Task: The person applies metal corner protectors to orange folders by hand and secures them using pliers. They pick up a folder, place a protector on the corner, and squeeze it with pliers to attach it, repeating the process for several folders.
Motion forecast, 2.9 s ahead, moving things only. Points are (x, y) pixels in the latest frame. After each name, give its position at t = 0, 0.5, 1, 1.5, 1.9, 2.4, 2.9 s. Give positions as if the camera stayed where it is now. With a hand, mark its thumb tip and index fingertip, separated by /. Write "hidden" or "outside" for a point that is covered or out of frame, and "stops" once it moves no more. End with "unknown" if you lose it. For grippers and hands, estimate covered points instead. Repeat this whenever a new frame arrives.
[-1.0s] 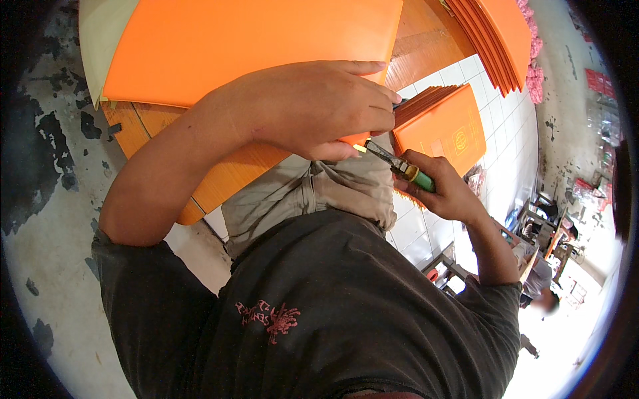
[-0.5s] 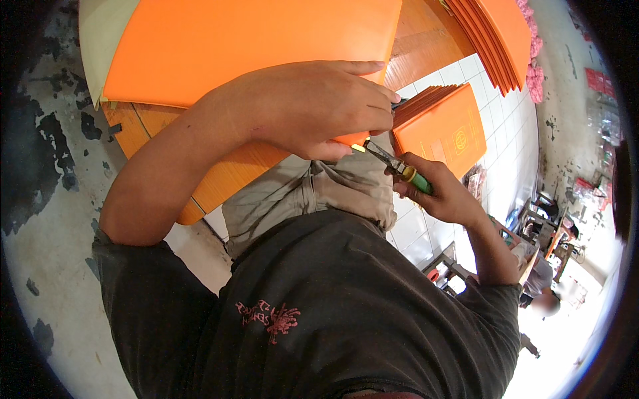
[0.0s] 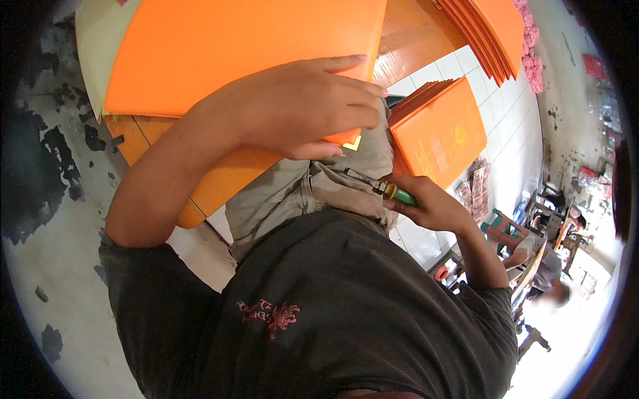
orange folder with gold corners: (250, 52) (265, 35) (282, 31) (282, 31) (276, 34) (294, 23) outside
green-handled pliers: (384, 189) (361, 175) (358, 170) stops
left hand: (330, 150)/(373, 117) (320, 142)/(348, 121) (324, 145)/(337, 129) (329, 149)/(335, 136) (311, 152)/(346, 116) (314, 122)/(365, 95) unknown
right hand: (385, 204)/(383, 188) (355, 189)/(354, 192) (354, 183)/(352, 192) (353, 183)/(353, 192) (353, 180)/(352, 190) (353, 178)/(352, 190) (352, 176)/(348, 186)

